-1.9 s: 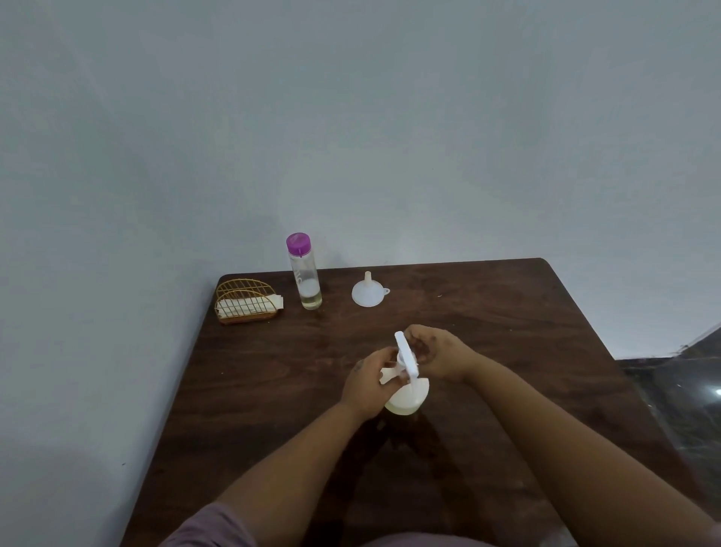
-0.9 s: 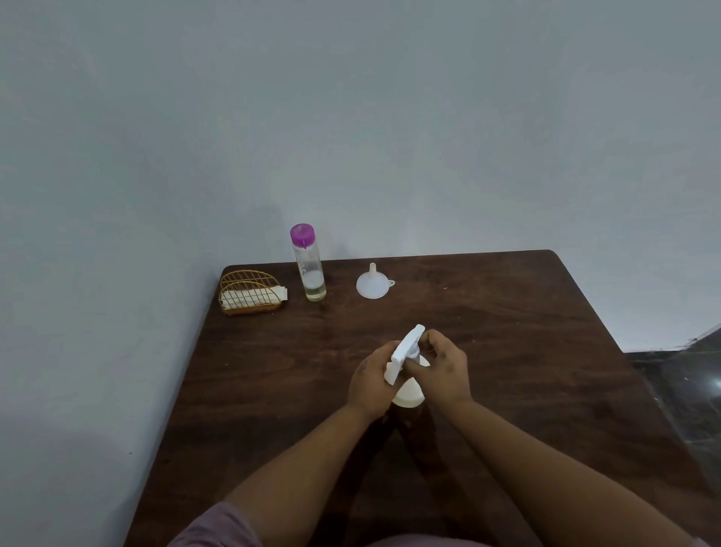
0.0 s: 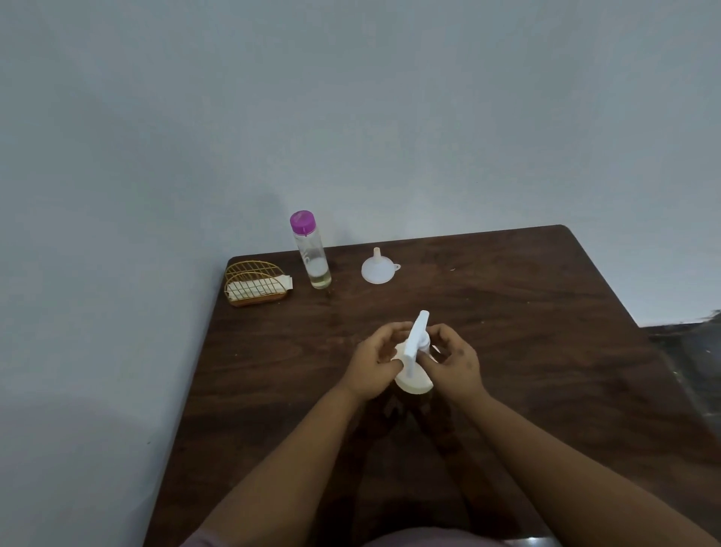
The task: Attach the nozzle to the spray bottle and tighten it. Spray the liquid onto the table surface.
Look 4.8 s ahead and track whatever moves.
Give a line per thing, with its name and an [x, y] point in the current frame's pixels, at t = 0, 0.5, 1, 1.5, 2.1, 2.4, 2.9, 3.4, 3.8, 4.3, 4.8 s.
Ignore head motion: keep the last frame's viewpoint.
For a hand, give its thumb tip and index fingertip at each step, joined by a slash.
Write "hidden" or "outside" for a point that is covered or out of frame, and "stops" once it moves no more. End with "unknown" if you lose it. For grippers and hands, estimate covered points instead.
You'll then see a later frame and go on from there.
translucent spray bottle: [415, 374] [413, 376] [419, 375] [416, 380] [425, 369] [414, 384] [412, 389] [409, 393] [433, 419] [547, 523] outside
white trigger spray nozzle: [417, 336] [412, 340] [416, 339] [414, 345] [421, 345] [418, 346] [412, 353] [410, 356] [428, 365] [533, 403] [526, 464]
left hand: [401, 360]/[412, 327] [428, 347]/[418, 334] [420, 367]/[425, 325] [436, 354]/[422, 327] [432, 357]/[431, 327] [448, 349]/[437, 348] [432, 359]/[420, 342] [442, 365]/[435, 323] [427, 427]/[422, 373] [556, 546]/[542, 476] outside/[552, 545]
right hand: [414, 351]/[420, 344] [412, 360]/[414, 353] [415, 362]/[417, 357] [418, 366]/[413, 352] [414, 360]/[406, 345] [413, 369]/[409, 345] [403, 374]/[398, 352] [406, 380]/[399, 354] [416, 394]/[422, 376] [490, 422]/[480, 389] [478, 475]/[494, 430]

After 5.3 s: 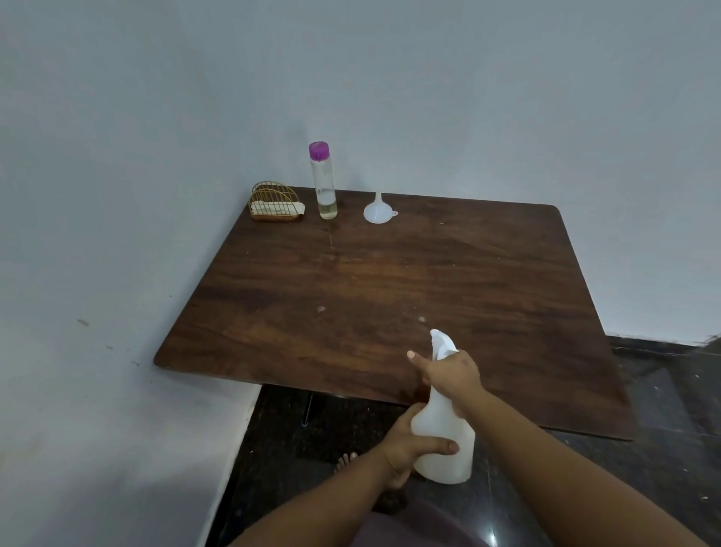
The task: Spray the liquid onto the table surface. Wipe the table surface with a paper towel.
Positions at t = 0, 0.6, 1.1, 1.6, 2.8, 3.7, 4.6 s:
translucent spray bottle: [444, 433] [450, 445] [441, 322] [434, 205] [441, 199] stops
white trigger spray nozzle: [443, 345] [458, 353] [463, 250] [450, 154] stops
white paper towel: hidden hidden hidden hidden hidden [295, 205] [276, 169]
left hand: [461, 450]/[450, 412] [467, 466]/[456, 422] [461, 344]/[442, 304] [446, 220]/[426, 195] [407, 206]/[400, 189] [266, 242]/[266, 237] [265, 214]/[259, 213]
right hand: [409, 348]/[433, 367] [431, 356]/[458, 369] [424, 304]/[445, 290] [423, 187]/[439, 187] [411, 210]/[423, 205] [302, 207]/[299, 203] [281, 155]/[283, 156]

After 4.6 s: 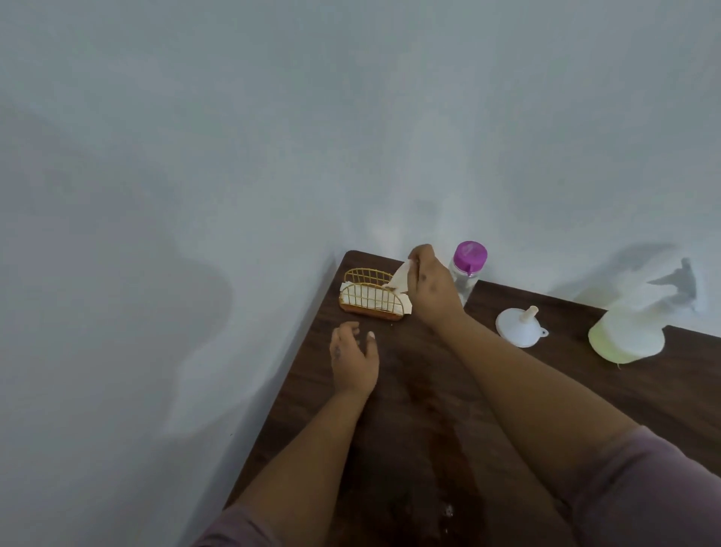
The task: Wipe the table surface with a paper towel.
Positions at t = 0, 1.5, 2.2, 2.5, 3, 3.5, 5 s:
white paper towel: [401, 277] outside outside outside outside outside outside
left hand: [370, 331]/[359, 323] [495, 539]/[483, 521] outside/[501, 530] outside outside/[509, 537] [518, 498]/[511, 479] outside
right hand: [413, 259]/[413, 258] outside/[550, 543] outside outside outside outside outside/[489, 536]

